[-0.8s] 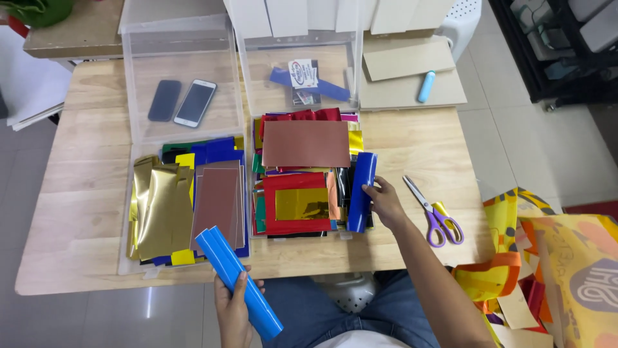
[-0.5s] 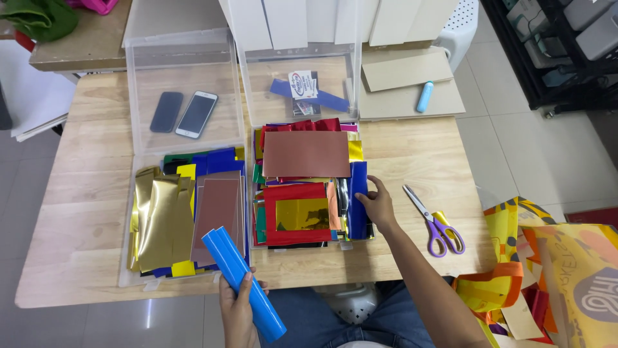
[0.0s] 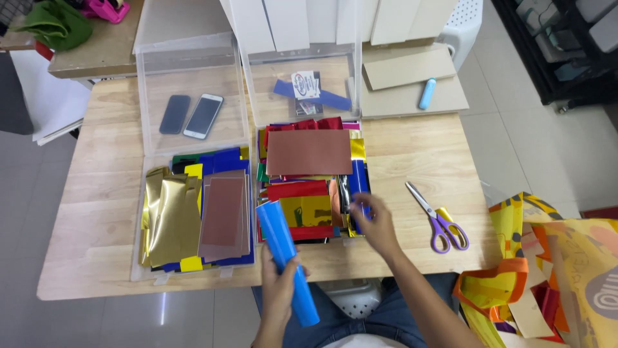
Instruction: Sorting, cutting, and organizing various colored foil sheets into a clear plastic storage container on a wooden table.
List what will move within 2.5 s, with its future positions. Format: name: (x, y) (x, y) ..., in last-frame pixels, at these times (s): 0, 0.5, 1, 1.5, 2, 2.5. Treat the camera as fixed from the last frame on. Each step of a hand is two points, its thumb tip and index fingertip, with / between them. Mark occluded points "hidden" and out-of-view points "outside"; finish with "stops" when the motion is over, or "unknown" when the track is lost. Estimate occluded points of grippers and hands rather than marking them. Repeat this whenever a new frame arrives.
light blue sheet with white backing: (288, 263) (340, 275) (341, 293) (343, 293) (334, 272) (337, 271)
left hand: (297, 255)/(280, 237) (342, 254)/(351, 238) (350, 278)/(347, 243) (336, 266)/(334, 238) (313, 253)/(311, 227) (307, 249)/(300, 227)
right hand: (351, 207)/(353, 196) (354, 287)/(339, 274) (353, 284)/(347, 280) (355, 288)/(349, 278) (362, 295)/(352, 282) (358, 302)/(349, 295)

